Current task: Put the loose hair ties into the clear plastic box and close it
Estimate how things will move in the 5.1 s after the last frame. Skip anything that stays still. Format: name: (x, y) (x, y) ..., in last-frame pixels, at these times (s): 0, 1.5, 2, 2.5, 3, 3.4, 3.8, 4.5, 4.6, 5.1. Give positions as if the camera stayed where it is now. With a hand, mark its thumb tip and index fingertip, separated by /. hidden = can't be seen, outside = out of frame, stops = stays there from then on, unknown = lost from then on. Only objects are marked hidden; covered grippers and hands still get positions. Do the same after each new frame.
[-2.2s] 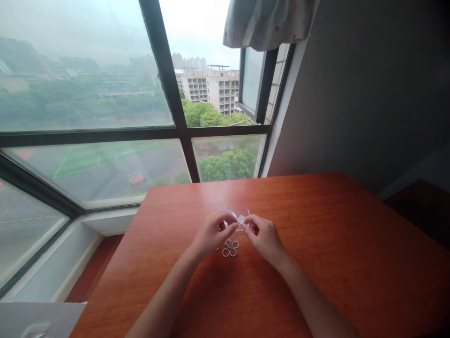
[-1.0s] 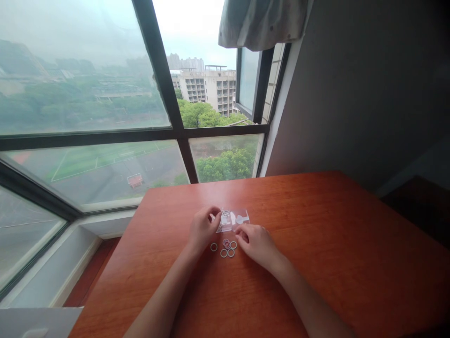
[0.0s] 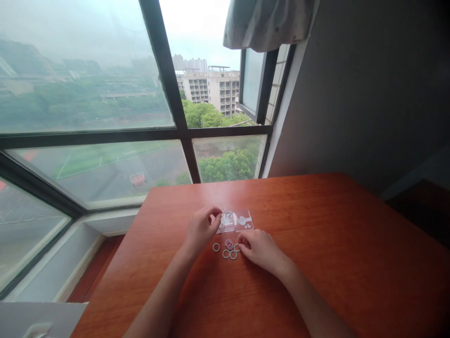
pale blue hair tie: (237, 247) (240, 227) hidden hidden hidden hidden hidden hidden hidden hidden
pale green hair tie: (233, 254) (233, 254) (233, 254) (233, 254) (233, 257) (233, 247) (238, 229) hidden hidden hidden
left hand: (219, 216)/(222, 217) (238, 228)/(239, 231) (222, 214)/(224, 216) (218, 215)/(220, 213) (216, 214)/(219, 213) (220, 216)/(223, 216) (236, 230)/(237, 232) (223, 217)/(224, 217) (222, 216)/(224, 216) (215, 215)/(217, 215)
right hand: (242, 245)/(241, 247) (244, 227)/(243, 228) (242, 233)/(241, 235) (239, 241)/(238, 243) (236, 258)/(236, 256) (238, 247)/(238, 250) (241, 230)/(242, 233) (241, 231)/(240, 230) (240, 233)/(238, 232) (231, 246)/(230, 247)

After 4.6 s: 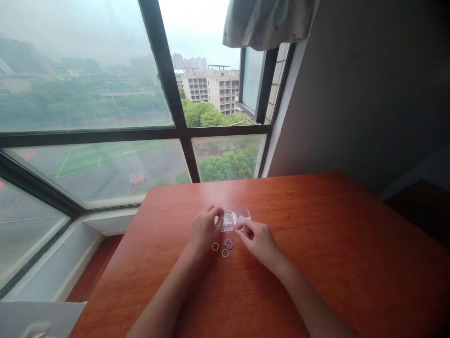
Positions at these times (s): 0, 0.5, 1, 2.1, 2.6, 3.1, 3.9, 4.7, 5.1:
pale green hair tie: (225, 253) (225, 253) (226, 255) (239, 227) hidden hidden hidden hidden hidden
pale green hair tie: (215, 247) (215, 247) (215, 247) (215, 247) (215, 247) (215, 247) (231, 255) (238, 225) (227, 216)
left hand: (222, 215)/(224, 216) (215, 215)/(217, 215) (215, 214)/(217, 215) (237, 227)/(238, 230) (224, 213)/(225, 214) (217, 214)/(219, 213) (217, 216)/(220, 215) (234, 225)/(236, 228) (226, 218)/(228, 220)
right hand: (239, 232)/(237, 232) (231, 246)/(229, 247) (229, 255)/(229, 254) (242, 227)/(243, 230) (240, 232)/(239, 233) (227, 251)/(222, 251) (235, 252)/(233, 251) (243, 227)/(242, 229) (242, 229)/(240, 225)

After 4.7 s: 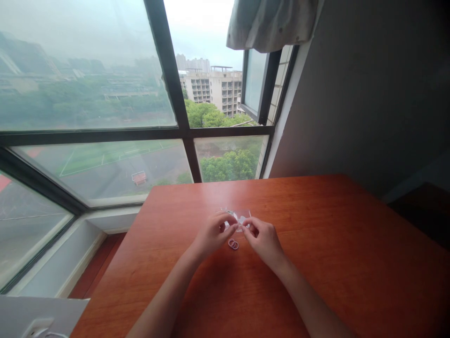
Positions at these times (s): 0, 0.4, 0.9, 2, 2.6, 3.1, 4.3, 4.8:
pale green hair tie: (239, 225) (228, 216) hidden hidden hidden hidden hidden hidden
pink hair tie: (233, 243) (233, 243) (233, 243) (237, 229) (236, 229) hidden hidden hidden
lilac hair tie: (231, 242) (231, 242) (231, 242) (231, 242) (231, 242) (231, 242) (239, 227) (227, 217)
left hand: (235, 225)/(237, 228) (227, 219)/(229, 221) (220, 217)/(223, 215) (232, 226)/(233, 228) (231, 227)/(234, 230) (222, 219)/(225, 220) (236, 229)/(236, 232) (225, 220)/(226, 221)
right hand: (244, 227)/(243, 229) (243, 229)/(241, 225) (241, 237)/(236, 234) (240, 231)/(239, 233) (240, 230)/(239, 231) (239, 242)/(237, 242) (242, 228)/(242, 231) (240, 236)/(238, 237)

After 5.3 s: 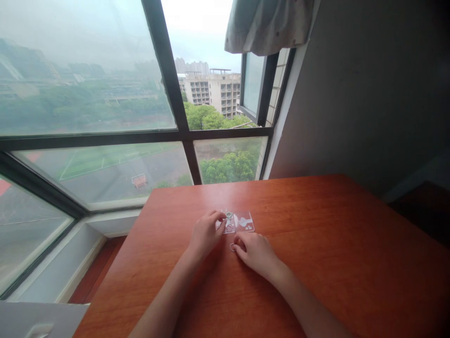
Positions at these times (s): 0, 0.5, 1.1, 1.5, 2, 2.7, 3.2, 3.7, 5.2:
clear plastic box with hinged lid: (236, 223) (236, 223) (236, 223) (236, 223) (236, 223) (232, 224) (233, 224) (233, 224) (275, 210)
pink hair tie: (233, 247) (234, 249) (240, 229) (227, 220) hidden hidden hidden hidden hidden
left hand: (224, 221)/(226, 221) (224, 222)/(227, 222) (237, 230)/(238, 232) (226, 222)/(227, 223) (220, 217)/(216, 206) (231, 236)/(228, 214) (232, 237)/(230, 212) (233, 238)/(231, 217) (228, 221)/(230, 221)
right hand: (235, 246)/(236, 246) (238, 247)/(238, 248) (243, 229)/(243, 230) (244, 229)/(242, 228) (254, 221)/(254, 215) (240, 236)/(238, 220) (240, 233)/(232, 227) (241, 233)/(232, 230) (275, 216)/(276, 210)

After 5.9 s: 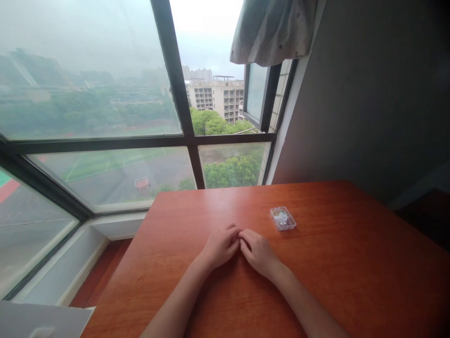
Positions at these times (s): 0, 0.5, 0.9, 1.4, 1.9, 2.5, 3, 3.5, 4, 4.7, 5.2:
right hand: (242, 242)/(235, 243) (243, 239)/(235, 237) (243, 238)/(236, 233) (243, 239)/(236, 232) (243, 240)/(236, 233) (246, 236)/(240, 232) (247, 237)/(241, 238) stops

